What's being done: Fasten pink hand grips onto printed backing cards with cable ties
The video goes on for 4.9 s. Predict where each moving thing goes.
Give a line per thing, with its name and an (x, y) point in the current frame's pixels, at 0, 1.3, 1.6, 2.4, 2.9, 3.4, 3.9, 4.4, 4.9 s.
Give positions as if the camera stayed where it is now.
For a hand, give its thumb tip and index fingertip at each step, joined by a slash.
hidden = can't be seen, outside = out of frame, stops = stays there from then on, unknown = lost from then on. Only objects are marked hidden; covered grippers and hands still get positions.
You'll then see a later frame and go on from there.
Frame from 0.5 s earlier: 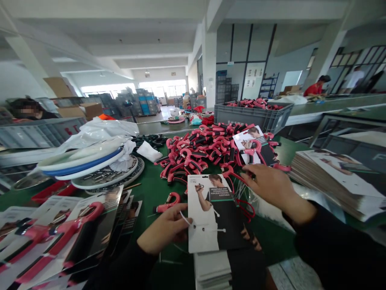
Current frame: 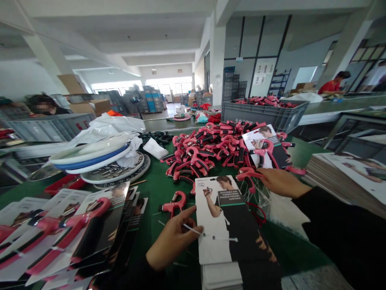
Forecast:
printed backing card: (224, 219) (223, 221) (223, 221) (227, 230) stops
pink and black hand grip: (249, 175) (217, 209) (217, 208) (218, 213) stops
white cable tie: (211, 237) hidden (229, 240) (232, 249) stops
white cable tie: (224, 216) hidden hidden (216, 202) (219, 203) (219, 204) (219, 205) (221, 204) (224, 207)
left hand: (205, 226)/(200, 207) (210, 246)/(210, 230) (198, 247)/(203, 240) (216, 196)/(215, 197) (215, 203)/(220, 203) (216, 202)/(221, 202) (217, 205)/(221, 205) (219, 203)/(221, 204) (217, 205)/(223, 207)
right hand: (258, 175)/(255, 173) (231, 224)/(225, 219) (225, 210)/(222, 213) (219, 205)/(219, 210) (220, 207)/(221, 213) (219, 207)/(221, 214) (218, 207)/(224, 212) (220, 207)/(220, 213) (224, 210)/(227, 218)

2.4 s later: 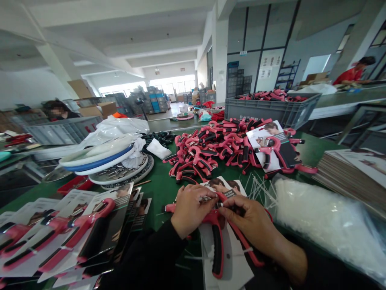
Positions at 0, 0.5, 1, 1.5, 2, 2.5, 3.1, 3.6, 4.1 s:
white cable tie: (217, 205) (220, 206) (220, 206) (221, 207) (222, 206) (226, 210) stops
left hand: (218, 198)/(217, 199) (216, 205)/(222, 206) (217, 204)/(223, 204) (218, 207)/(222, 207) (220, 205)/(222, 207) (218, 207)/(225, 209) (221, 210)/(227, 209) stops
right hand: (220, 207)/(221, 212) (222, 209)/(223, 215) (221, 210)/(222, 217) (219, 209)/(226, 215) (221, 210)/(222, 215) (225, 214)/(228, 222) (225, 213)/(228, 221) (224, 216)/(227, 223) (227, 216)/(227, 222)

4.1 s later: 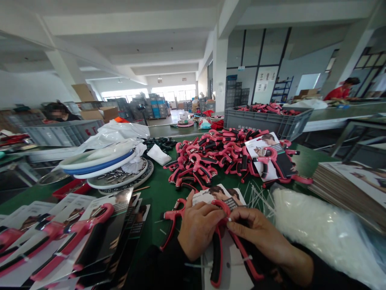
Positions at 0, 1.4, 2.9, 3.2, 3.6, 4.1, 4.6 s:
printed backing card: (229, 242) (229, 242) (233, 249) (234, 252) (235, 250) (236, 255) (235, 257)
pink and black hand grip: (221, 223) (221, 223) (231, 230) (232, 233) (235, 232) (235, 243) (236, 241)
white cable tie: (235, 263) (236, 264) hidden hidden (248, 276) (251, 287) outside
white cable tie: (228, 218) (224, 216) (230, 224) (235, 236) (243, 245) (238, 249) (238, 243)
left hand: (222, 215)/(228, 216) (219, 214)/(224, 216) (232, 225)/(235, 219) (233, 228)/(238, 222) (243, 247)/(245, 244) (227, 226)/(232, 223) (236, 246)/(236, 219)
right hand: (228, 223)/(228, 230) (223, 221)/(229, 222) (237, 227)/(239, 238) (245, 252)/(244, 263) (251, 246)/(248, 256) (252, 261)/(254, 274) (249, 256)/(251, 273)

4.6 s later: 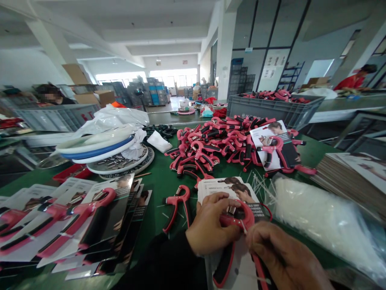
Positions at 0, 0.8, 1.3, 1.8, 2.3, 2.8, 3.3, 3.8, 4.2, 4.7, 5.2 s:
printed backing card: (239, 240) (238, 239) (240, 239) (238, 232) (238, 232) (235, 229) (239, 231) (239, 229) (244, 225) (241, 224) (240, 225)
pink and black hand grip: (239, 226) (241, 225) (241, 226) (235, 215) (234, 215) (232, 216) (234, 219) (235, 213) (241, 213) (238, 211) (238, 211)
white cable tie: (256, 278) (258, 280) (260, 281) (244, 254) (243, 255) (242, 256) (241, 258) (245, 253) (248, 249) (251, 244) (251, 246)
white cable tie: (244, 228) (246, 234) (248, 236) (239, 215) hidden hidden hidden hidden hidden hidden hidden
left hand: (240, 230)/(241, 205) (248, 240)/(246, 221) (247, 240)/(243, 223) (239, 218)/(235, 215) (240, 214)/(239, 212) (235, 215)/(235, 213) (237, 231)/(238, 219) (257, 237)/(248, 245) (241, 218)/(247, 223) (241, 214)/(239, 209) (241, 211)/(241, 208)
right hand: (255, 241)/(257, 256) (250, 252)/(248, 267) (261, 246)/(257, 255) unknown

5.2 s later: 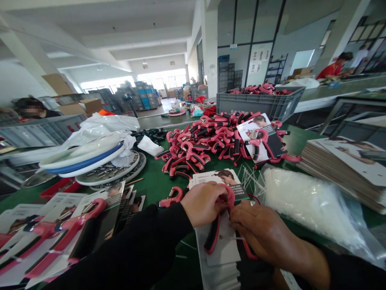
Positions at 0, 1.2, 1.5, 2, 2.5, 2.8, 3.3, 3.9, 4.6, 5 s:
white cable tie: (235, 238) (231, 243) (221, 246) (211, 232) (219, 234) stops
left hand: (227, 205)/(228, 202) (194, 208)/(196, 213) (199, 239)/(204, 231) (209, 234)/(214, 229) (206, 235)/(215, 231) stops
right hand: (239, 221)/(233, 229) (260, 242)/(254, 235) (247, 252)/(242, 257) (217, 263)/(215, 259) (222, 238)/(222, 243) (222, 237)/(222, 242) stops

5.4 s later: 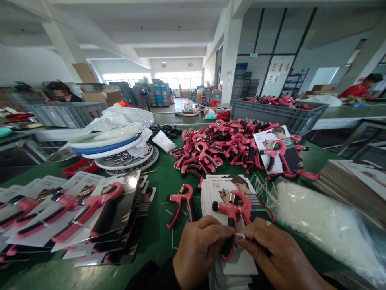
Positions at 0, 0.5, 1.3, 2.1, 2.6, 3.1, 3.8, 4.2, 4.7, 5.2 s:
white cable tie: (239, 235) (239, 234) (238, 232) (240, 232) (242, 236) (241, 234) (248, 241) stops
left hand: (226, 235)/(237, 233) (225, 233)/(235, 232) (223, 234)/(234, 231) (227, 235)/(237, 232) (238, 241)/(242, 237) (238, 236)/(240, 237) (243, 243)/(246, 242) (245, 243)/(249, 242) (243, 241)/(249, 241) (250, 245)/(253, 242)
right hand: (242, 239)/(241, 246) (242, 240)/(241, 246) (241, 237)/(239, 242) (241, 235)/(241, 243) (242, 245)/(243, 241) (271, 253)/(261, 238) (257, 249)/(251, 252) (251, 244)/(249, 250) (251, 243)/(250, 250) (250, 243)/(252, 252)

